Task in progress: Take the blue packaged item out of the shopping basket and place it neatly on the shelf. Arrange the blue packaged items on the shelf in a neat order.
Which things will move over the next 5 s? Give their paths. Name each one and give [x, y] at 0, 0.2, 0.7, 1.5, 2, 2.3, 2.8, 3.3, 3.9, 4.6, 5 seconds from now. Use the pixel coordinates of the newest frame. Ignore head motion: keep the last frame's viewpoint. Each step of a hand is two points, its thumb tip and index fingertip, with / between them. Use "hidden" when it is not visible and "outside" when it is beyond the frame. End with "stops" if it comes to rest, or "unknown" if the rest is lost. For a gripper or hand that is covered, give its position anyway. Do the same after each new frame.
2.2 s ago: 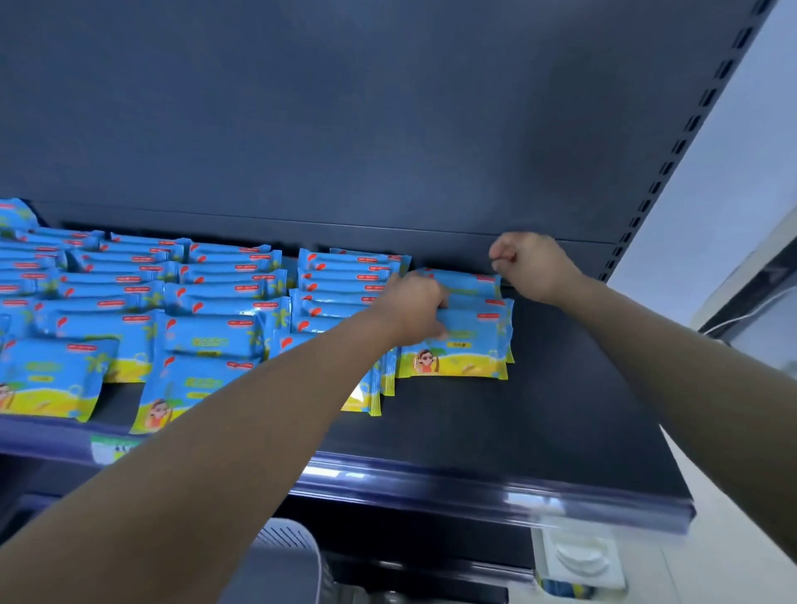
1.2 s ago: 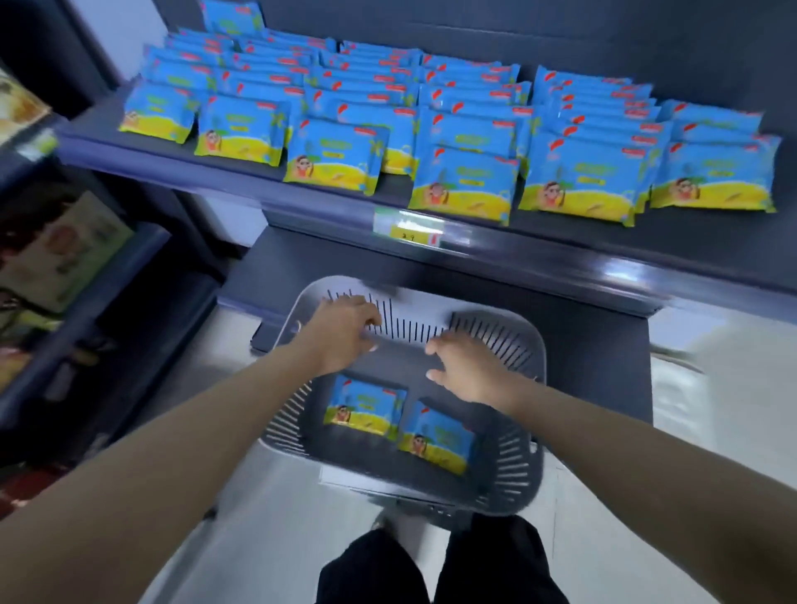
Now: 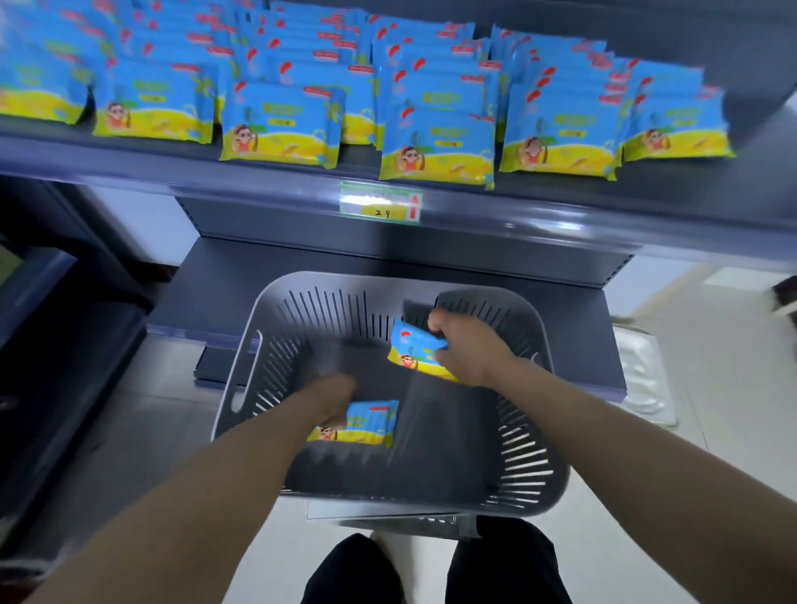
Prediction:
blue and yellow wipes pack: [355, 423] [371, 384] [770, 141] [785, 109] [747, 118] [766, 114] [789, 86] hidden hidden hidden hidden
blue and yellow wipes pack: [423, 351] [450, 290] [776, 99] [693, 116] [694, 117] [694, 117] [694, 117] hidden hidden hidden hidden
row of blue wipes packs: [50, 60] [50, 60] [50, 60] [50, 60] [50, 60] [50, 60] [50, 60] [50, 60] [50, 60] [82, 58] [100, 56]
left hand: [339, 419]/[346, 396] [360, 382]/[370, 362] [694, 175]/[688, 142] [711, 143]/[723, 117] [686, 122]/[690, 93] [683, 101]/[687, 60] [351, 31]/outside outside outside [33, 88]/outside [37, 66]/[61, 12]
right hand: [444, 348]/[439, 336] [470, 290]/[469, 274] outside [689, 105]/[697, 82] [771, 33]/[760, 27] [751, 21]/[740, 10] [468, 4]/outside outside outside [71, 14]/outside [67, 4]/outside

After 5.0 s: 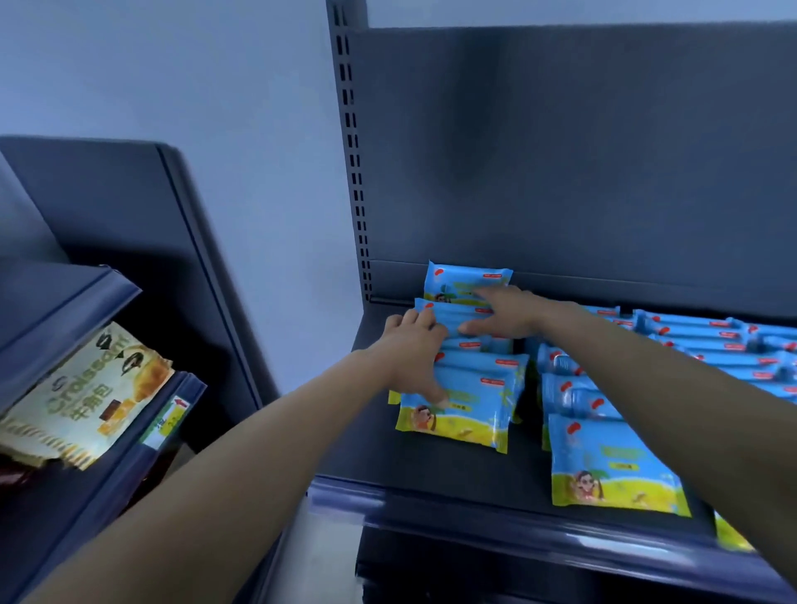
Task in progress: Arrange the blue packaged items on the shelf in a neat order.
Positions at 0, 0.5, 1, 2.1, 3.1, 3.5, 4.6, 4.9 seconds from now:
row of blue wipes packs: [461, 361] [453, 357] [453, 361] [462, 321] [463, 316] [465, 318] [460, 317] [457, 317]
left hand: [446, 401]/[443, 333] [429, 392]/[429, 314] [429, 392]/[424, 310] [449, 344]/[425, 290] [449, 350]/[424, 298] [468, 348]/[425, 285] [461, 341]/[418, 275] [464, 347]/[412, 274]
right hand: [456, 329]/[466, 298] [437, 319]/[460, 325] [433, 320]/[461, 322] [476, 280]/[501, 258] [507, 260]/[500, 274] [509, 253]/[498, 266] [498, 275]/[487, 275] [495, 277]/[483, 279]

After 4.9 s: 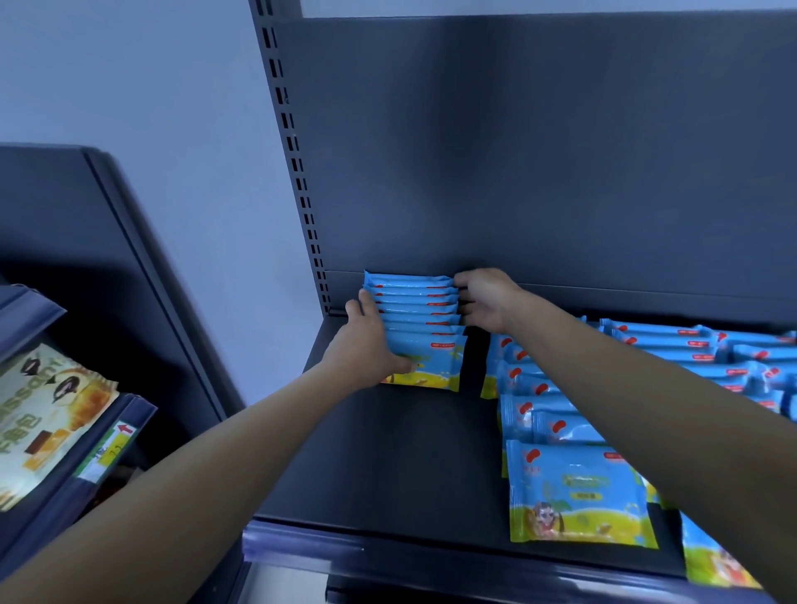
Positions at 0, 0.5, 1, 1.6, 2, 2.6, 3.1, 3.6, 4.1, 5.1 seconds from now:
row of blue wipes packs: [563, 432] [563, 432] [563, 432] [577, 426] [580, 427] [567, 395] [554, 364] [546, 361] [543, 348] [541, 347]
blue and yellow wipes pack: [579, 493] [579, 493] [579, 493] [579, 496] [588, 498] [568, 447] [549, 404] [547, 408] [536, 386] [534, 384]
left hand: [421, 364]/[366, 286] [405, 369]/[371, 293] [477, 358]/[459, 291] [565, 474]/[555, 350] [578, 474]/[557, 357] [558, 425]/[544, 331] [539, 384]/[536, 295] [542, 416]/[533, 317] [531, 386]/[524, 320] [537, 393]/[518, 311]
right hand: [454, 287]/[442, 290] [457, 294]/[451, 304] [503, 292]/[501, 277] [529, 352]/[537, 335] [527, 362]/[542, 362] [533, 335]/[536, 313] [553, 292]/[568, 289] [558, 320]/[558, 296] [571, 302]/[562, 305] [562, 287]/[558, 288]

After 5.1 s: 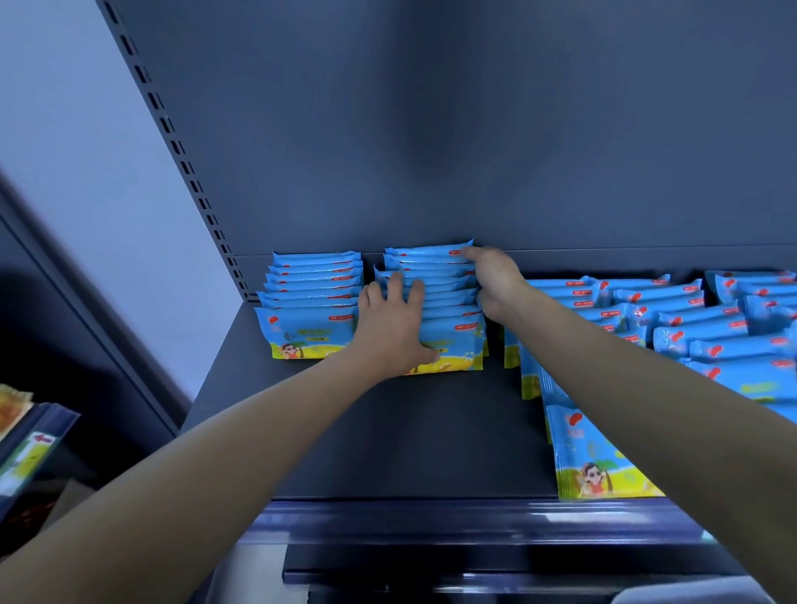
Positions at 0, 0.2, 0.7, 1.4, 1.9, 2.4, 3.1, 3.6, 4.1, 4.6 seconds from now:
blue and yellow wipes pack: [432, 344] [430, 346] [436, 347] [432, 345] [357, 346] [310, 343] stops
left hand: [438, 353]/[417, 277] [436, 356]/[415, 271] [437, 356]/[416, 267] [434, 357]/[418, 314] [363, 347]/[354, 323] [312, 349]/[286, 291] [330, 354]/[293, 279] [413, 335]/[389, 279] [399, 328]/[386, 300] [391, 336]/[400, 299]
right hand: [455, 251]/[457, 253] [449, 246]/[454, 258] [444, 262]/[451, 266] [465, 303]/[465, 293] [444, 336]/[451, 277] [432, 318]/[416, 282] [442, 321]/[415, 279] [464, 340]/[449, 268] [478, 336]/[484, 317] [464, 331]/[469, 324]

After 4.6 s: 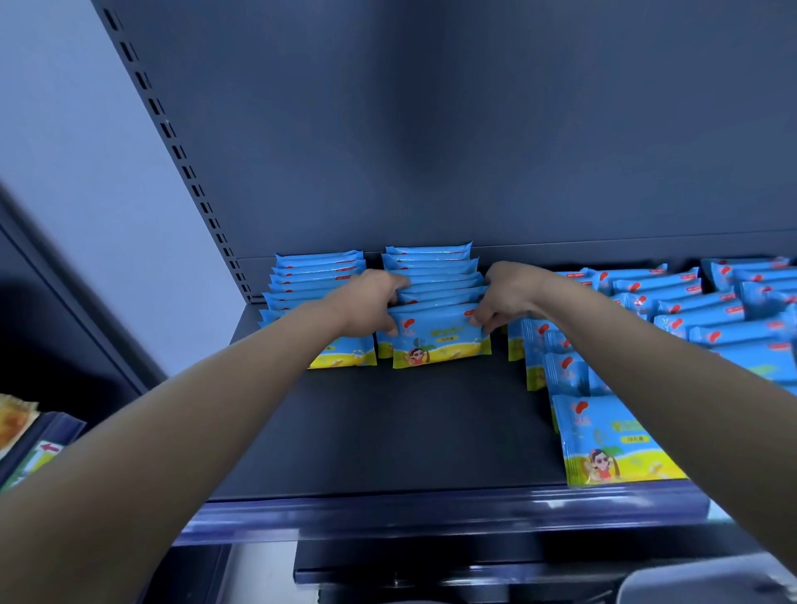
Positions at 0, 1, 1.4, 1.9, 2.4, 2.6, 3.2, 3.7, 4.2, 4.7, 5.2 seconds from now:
left hand: [397, 333]/[404, 296] [416, 341]/[408, 277] [416, 342]/[403, 270] [432, 350]/[415, 260] [430, 351]/[412, 256] [431, 351]/[413, 255] [443, 342]/[423, 259] [388, 311]/[376, 243] [368, 340]/[347, 277] [415, 331]/[392, 299] [417, 331]/[392, 294]
right hand: [469, 326]/[473, 318] [464, 320]/[478, 312] [463, 319]/[472, 309] [466, 256]/[468, 261] [461, 262]/[473, 262] [462, 263]/[464, 251] [486, 252]/[478, 260] [450, 271]/[454, 251] [437, 333]/[421, 268] [466, 332]/[475, 273] [474, 330]/[471, 272]

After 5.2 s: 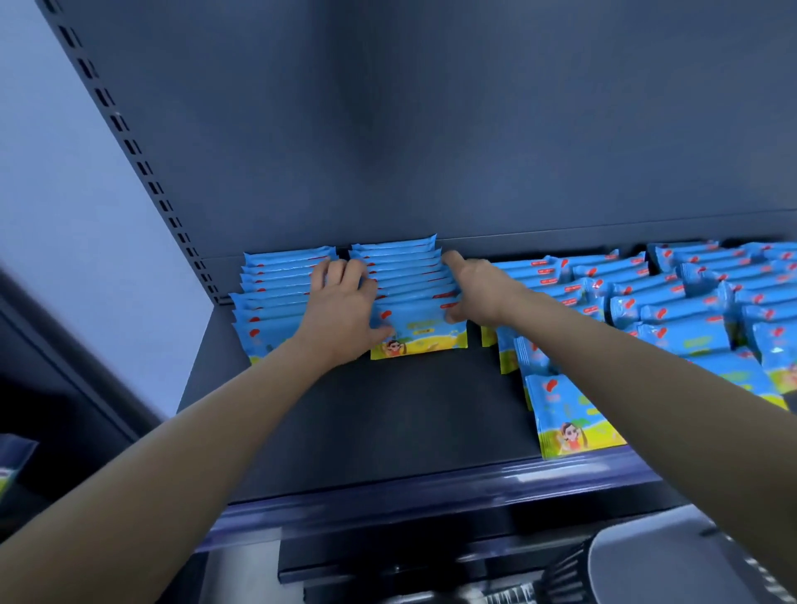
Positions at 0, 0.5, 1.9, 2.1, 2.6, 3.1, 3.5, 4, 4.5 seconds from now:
row of blue wipes packs: [563, 352] [563, 352] [587, 345] [587, 339] [586, 333] [575, 322] [556, 298] [541, 286] [538, 286]
left hand: [395, 323]/[368, 288] [391, 335]/[364, 286] [598, 389]/[585, 316] [602, 380]/[584, 313] [601, 371]/[587, 332] [570, 362]/[565, 328] [544, 334]/[542, 298] [519, 318]/[526, 279] [538, 329]/[511, 261]
right hand: [449, 319]/[443, 264] [470, 314]/[444, 252] [486, 283]/[523, 289] [493, 283]/[505, 287] [501, 283]/[503, 281] [505, 280]/[503, 276] [507, 263]/[506, 250] [531, 229]/[531, 226] [531, 236]/[545, 246]

